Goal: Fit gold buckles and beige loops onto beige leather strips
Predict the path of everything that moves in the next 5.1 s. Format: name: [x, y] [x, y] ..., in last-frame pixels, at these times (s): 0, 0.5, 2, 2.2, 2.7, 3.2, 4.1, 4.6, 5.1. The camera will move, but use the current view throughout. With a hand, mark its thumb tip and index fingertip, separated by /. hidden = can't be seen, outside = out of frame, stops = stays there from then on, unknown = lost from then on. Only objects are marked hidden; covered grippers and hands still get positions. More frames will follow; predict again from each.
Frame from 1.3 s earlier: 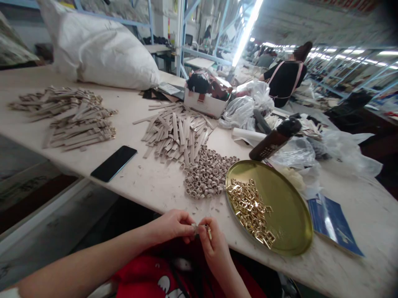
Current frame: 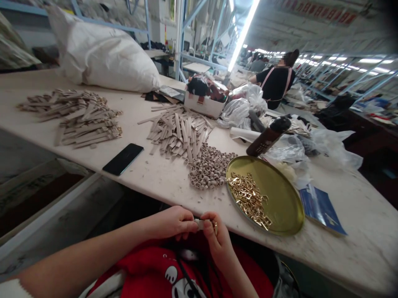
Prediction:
beige leather strip with gold buckle: [198, 224] [187, 196] [164, 178] stops
beige leather strip: hidden hidden [197, 208] [202, 205] [175, 206] [177, 217] [177, 226] [194, 211] [202, 203]
left hand: [203, 227]/[191, 237] [186, 194]/[183, 197] [174, 224]/[172, 228] [177, 201]/[174, 206] [190, 188]/[192, 191] [191, 203]/[197, 200] [195, 213]/[200, 213] [197, 208]/[192, 217] [203, 204]/[204, 205]
right hand: [206, 223]/[201, 221] [201, 201]/[198, 201] [206, 200]/[208, 207] [210, 207]/[212, 217] [213, 202]/[211, 199] [213, 189]/[214, 188] [212, 203]/[209, 200] [204, 205]/[205, 204] [212, 202]/[212, 197]

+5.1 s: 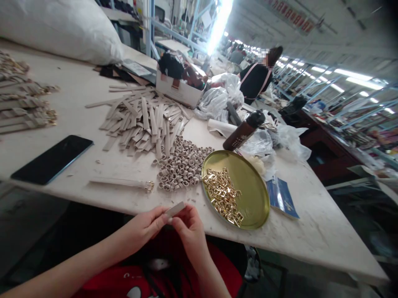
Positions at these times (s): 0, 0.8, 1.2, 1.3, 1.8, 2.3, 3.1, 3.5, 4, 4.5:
beige leather strip: [169, 214] [169, 225] [159, 229] [161, 228] [160, 224] [162, 232] [164, 243] [166, 239] [168, 227] [168, 218]
gold buckle: hidden [184, 210] [173, 220] [175, 218] [169, 218] [162, 229] [158, 241] [160, 236] [163, 224] hidden
left hand: [170, 217]/[173, 216] [168, 227]/[166, 236] [155, 234]/[156, 244] [156, 234]/[159, 242] [162, 229]/[163, 235] [164, 236]/[161, 241] [162, 248]/[154, 258] [163, 244]/[156, 254] [172, 229]/[159, 235] [169, 218]/[168, 224]
right hand: [181, 213]/[183, 205] [187, 213]/[186, 205] [175, 221]/[175, 212] [175, 220]/[174, 212] [171, 221]/[169, 212] [166, 233]/[167, 235] [165, 248]/[164, 251] [165, 244]/[167, 247] [170, 235]/[169, 239] [197, 184]/[195, 182]

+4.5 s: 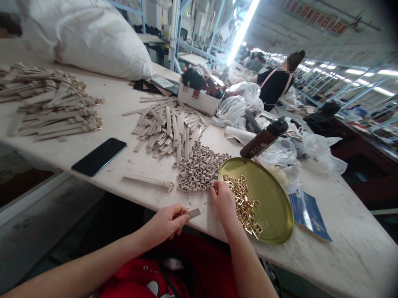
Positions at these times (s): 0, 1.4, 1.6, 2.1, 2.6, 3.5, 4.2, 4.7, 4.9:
beige leather strip: [188, 215] [190, 211] [191, 213] [189, 226] [189, 234] [182, 230] [183, 240] [185, 251] [183, 252]
gold buckle: hidden hidden hidden hidden [185, 231] [192, 229] [204, 240] [204, 250] [199, 251]
small beige loop: [212, 186] [201, 209] [200, 211] [190, 226] hidden hidden [188, 241] hidden hidden
left hand: [190, 216]/[187, 221] [191, 212]/[186, 220] [192, 214]/[188, 222] [188, 226]/[183, 236] [184, 242]/[188, 231] [190, 233]/[183, 232] [189, 246]/[188, 242] [188, 260]/[187, 255] [187, 264]/[188, 254]
right hand: [215, 188]/[213, 186] [200, 210]/[196, 206] [199, 212]/[194, 206] [193, 224]/[187, 219] [197, 238]/[189, 243] [191, 235]/[187, 235] [195, 237]/[198, 237] [193, 246]/[196, 249] [187, 252]/[189, 253]

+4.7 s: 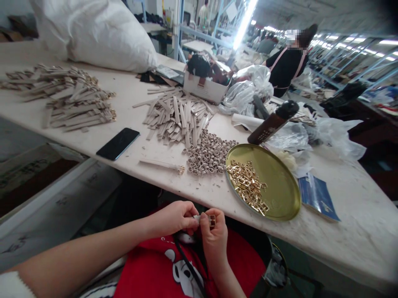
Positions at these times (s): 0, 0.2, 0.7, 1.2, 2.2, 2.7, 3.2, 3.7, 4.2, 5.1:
beige leather strip: [196, 219] [194, 220] [161, 167] [160, 163] stops
beige leather strip: hidden hidden hidden hidden [186, 216] [184, 210] [188, 190] [189, 193] [189, 202] [187, 169]
gold buckle: [212, 221] [208, 221] [181, 169] [182, 167] stops
small beige loop: hidden hidden hidden hidden hidden hidden hidden [217, 172] [220, 182] [212, 183]
left hand: [199, 224]/[198, 222] [198, 226]/[199, 221] [170, 171]/[166, 170] [168, 138]/[168, 140] [163, 239]/[163, 230] [184, 214]/[188, 211] [193, 191]/[200, 187] [196, 192]/[203, 187] [201, 193]/[202, 195] [188, 160]/[190, 157]
right hand: [203, 215]/[205, 218] [198, 219]/[200, 221] [188, 182]/[190, 177] [190, 184]/[188, 183] [206, 198]/[205, 205] [192, 198]/[192, 208] [222, 175]/[222, 172] [220, 174]/[218, 173] [224, 182]/[224, 183] [214, 186]/[214, 183]

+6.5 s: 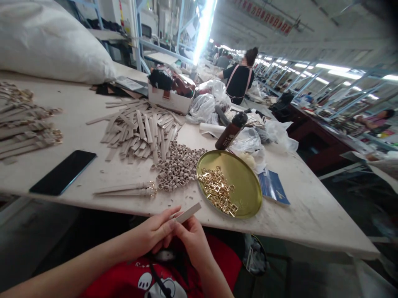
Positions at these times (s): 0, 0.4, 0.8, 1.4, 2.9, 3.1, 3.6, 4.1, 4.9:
beige leather strip: [178, 220] [178, 206] [176, 209] [166, 205] [174, 213] [175, 216] [171, 225] [172, 217] [174, 197]
gold buckle: hidden hidden hidden [182, 213] [181, 208] [174, 215] [169, 222] [166, 217] hidden
left hand: [178, 220]/[182, 210] [181, 207]/[178, 215] [180, 211]/[176, 219] [175, 212]/[173, 212] [173, 215]/[171, 226] [174, 221]/[173, 225] [171, 228]/[165, 233] [174, 219]/[173, 220] [175, 199]/[175, 205]
right hand: [179, 222]/[178, 216] [204, 190]/[205, 192] [206, 189]/[206, 193] [186, 214]/[180, 214] [183, 207]/[183, 204] [176, 217]/[176, 218] [175, 224]/[175, 229] [183, 209]/[178, 215] [184, 197]/[187, 196]

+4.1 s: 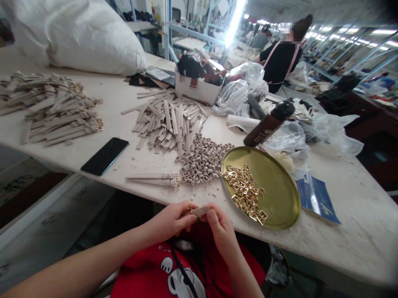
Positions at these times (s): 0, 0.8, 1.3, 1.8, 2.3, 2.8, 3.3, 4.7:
beige leather strip: [196, 213] [198, 192] [196, 201] [192, 210] [190, 206] [188, 220] [188, 235] [187, 245]
gold buckle: [190, 212] hidden hidden hidden [197, 207] [210, 214] [206, 232] [203, 246]
small beige loop: hidden [210, 191] [208, 201] [198, 209] [197, 213] [196, 218] hidden hidden
left hand: [197, 216]/[196, 216] [199, 195]/[198, 200] [196, 206]/[196, 211] [197, 214]/[199, 212] [197, 209]/[192, 203] [194, 228]/[195, 223] [191, 241]/[190, 237] [188, 249]/[179, 259]
right hand: [208, 207]/[201, 212] [208, 194]/[210, 193] [210, 203]/[211, 200] [202, 208]/[202, 207] [204, 205]/[200, 208] [203, 212]/[206, 219] [196, 230]/[196, 232] [194, 243]/[192, 247]

